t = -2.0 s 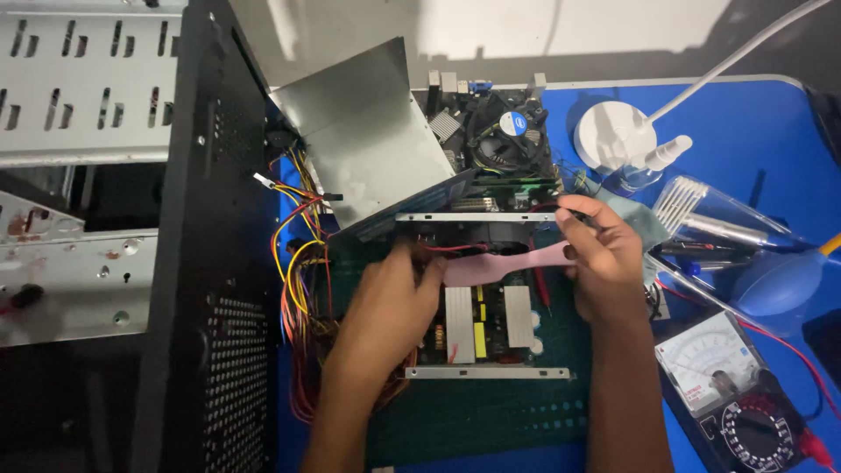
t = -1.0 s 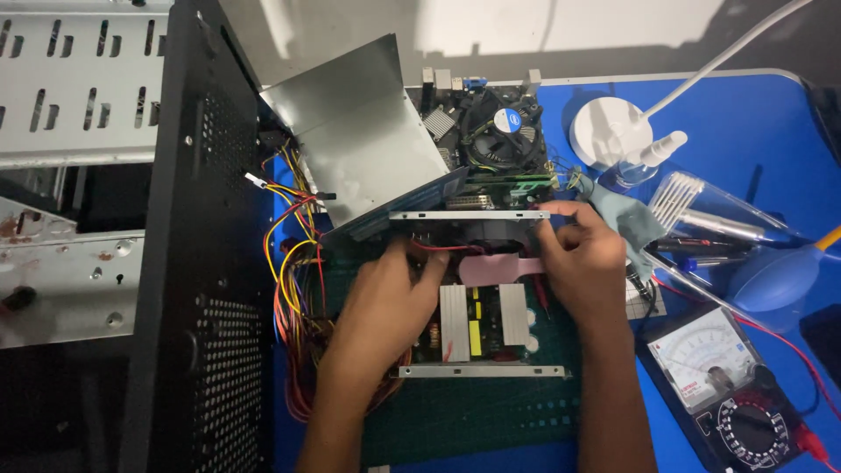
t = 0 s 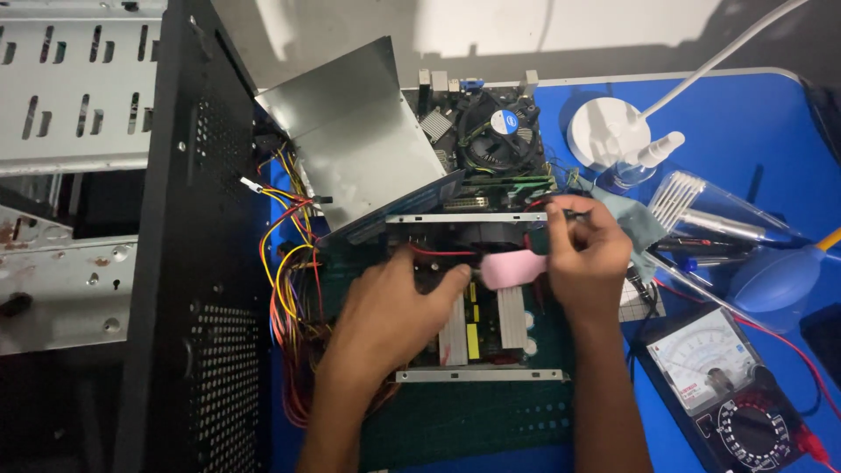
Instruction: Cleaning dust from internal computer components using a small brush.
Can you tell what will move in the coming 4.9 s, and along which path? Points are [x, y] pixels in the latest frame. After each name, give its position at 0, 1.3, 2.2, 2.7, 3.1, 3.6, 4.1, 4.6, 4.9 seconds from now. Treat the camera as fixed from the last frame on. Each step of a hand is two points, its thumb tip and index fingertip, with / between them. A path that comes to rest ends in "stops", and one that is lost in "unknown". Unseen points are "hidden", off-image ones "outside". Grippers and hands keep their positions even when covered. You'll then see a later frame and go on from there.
left hand: [466, 261]/[427, 269] [471, 228]/[430, 269] stops
right hand: [553, 212]/[549, 208] [557, 206]/[560, 205] [548, 227]/[553, 223] [544, 228]/[551, 221] [548, 229]/[553, 223] [554, 226]/[561, 225] [552, 230]/[556, 227] [542, 230]/[545, 228] [544, 232]/[549, 229]

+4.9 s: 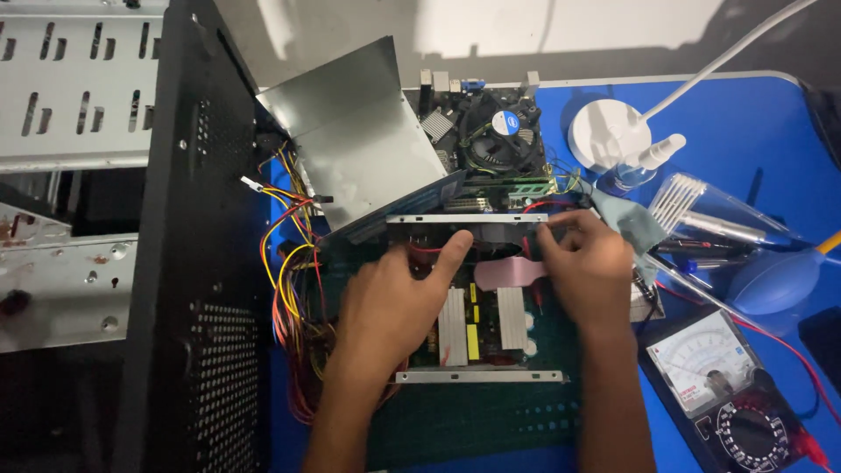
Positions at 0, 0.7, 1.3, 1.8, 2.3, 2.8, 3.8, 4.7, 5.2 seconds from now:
small pink cleaning brush: [528, 271] [521, 270] [520, 268] [508, 266] [507, 269] [509, 266] [511, 270] [507, 270] [503, 268]
left hand: [476, 231]/[426, 276] [471, 228]/[429, 277] [473, 231]/[422, 275] [466, 238]/[425, 278] [462, 263]/[420, 280] [459, 256]/[420, 277] [457, 258]/[415, 279] stops
right hand: [542, 233]/[548, 230] [537, 234]/[542, 230] [545, 219]/[542, 213] [542, 209]/[538, 205] [541, 211]/[532, 204] [556, 220]/[527, 206] [534, 246]/[529, 236] [544, 236]/[540, 239] [541, 232]/[537, 237]

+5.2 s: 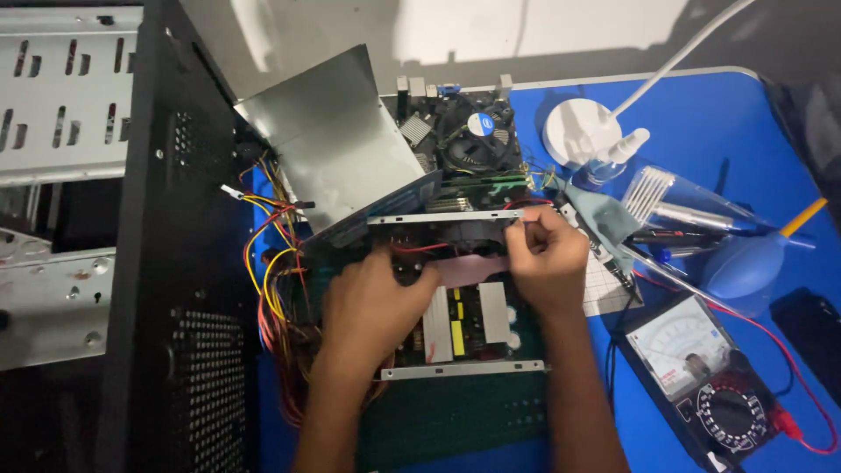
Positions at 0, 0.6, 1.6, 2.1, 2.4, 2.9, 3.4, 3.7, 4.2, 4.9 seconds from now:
small pink cleaning brush: [488, 267] [488, 266] [494, 268] [495, 267] [499, 266] [511, 260] [507, 262] [506, 271] [494, 269] [497, 263]
left hand: [436, 262]/[404, 278] [432, 260]/[402, 276] [437, 255]/[406, 276] [440, 257]/[405, 274] [438, 255]/[408, 275] [458, 239]/[413, 279] [451, 228]/[410, 276] stops
right hand: [522, 230]/[518, 235] [525, 232]/[523, 241] [525, 234]/[522, 227] [524, 235]/[520, 230] [533, 227]/[528, 224] [555, 219]/[551, 213] [542, 221]/[537, 216] [534, 234]/[530, 228] [525, 238]/[520, 230] [536, 225]/[534, 205]

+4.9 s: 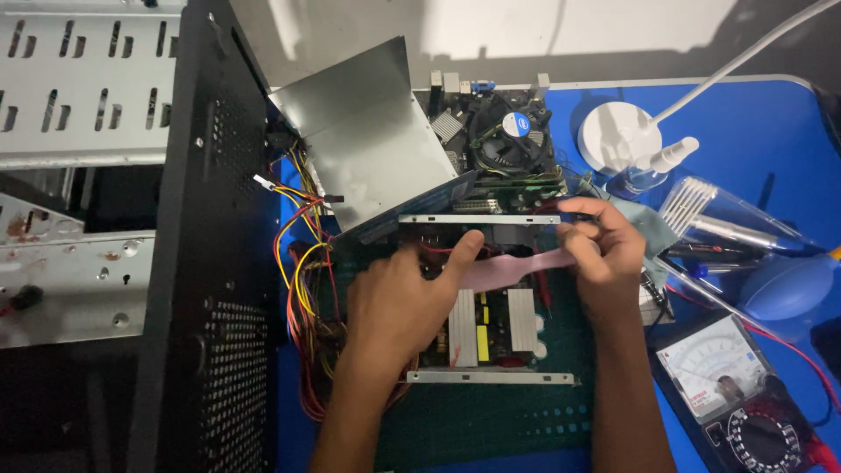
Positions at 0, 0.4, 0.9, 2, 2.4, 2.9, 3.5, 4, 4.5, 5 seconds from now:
left hand: [481, 233]/[429, 279] [486, 237]/[435, 280] [493, 251]/[436, 276] [464, 253]/[433, 278] stops
right hand: [563, 231]/[563, 210] [555, 237]/[554, 214] [555, 235]/[551, 216] [557, 230]/[548, 219] [566, 225]/[553, 208] [565, 222]/[552, 208] [554, 223]/[547, 205] [548, 219]/[549, 208] [550, 220]/[555, 210] [555, 216]/[559, 209]

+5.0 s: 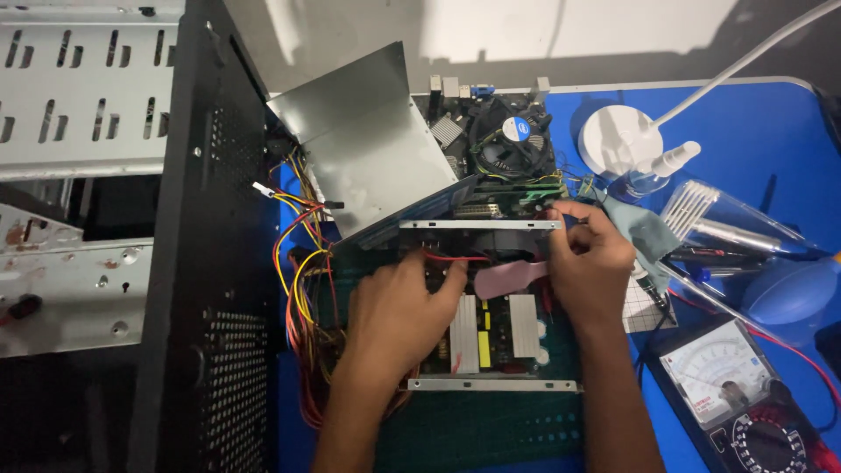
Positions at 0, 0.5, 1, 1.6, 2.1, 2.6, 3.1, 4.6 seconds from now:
left hand: [461, 257]/[434, 282] [464, 255]/[433, 279] [482, 267]/[435, 279] [475, 263]/[429, 282] [469, 259]/[431, 280] [467, 260]/[429, 286] [486, 264]/[433, 285] [478, 247]/[435, 291]
right hand: [555, 218]/[559, 211] [564, 213]/[567, 209] [561, 211]/[564, 208] [553, 217]/[558, 213] [554, 216]/[555, 229] stops

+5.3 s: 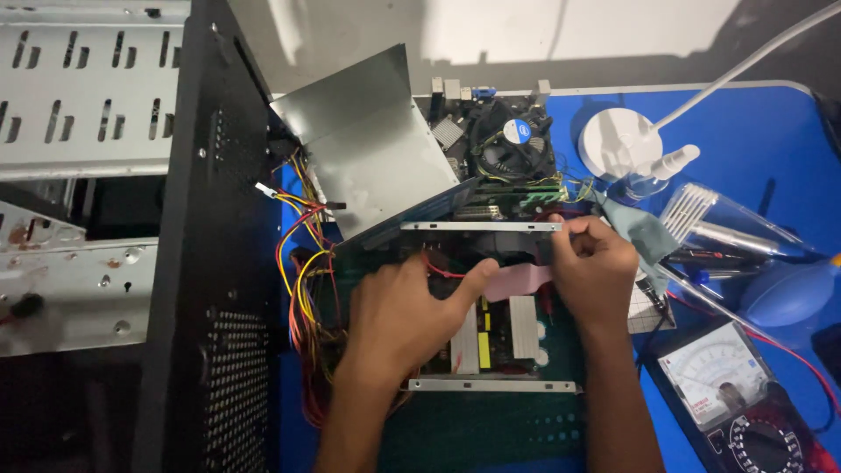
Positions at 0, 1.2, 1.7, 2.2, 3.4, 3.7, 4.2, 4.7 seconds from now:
left hand: [479, 256]/[442, 297] [477, 257]/[439, 282] [477, 255]/[437, 280] [475, 256]/[440, 282] [477, 254]/[437, 283] stops
right hand: [558, 221]/[562, 235] [582, 223]/[587, 251] [573, 223]/[583, 255] [565, 232]/[572, 262] [562, 238]/[571, 266] stops

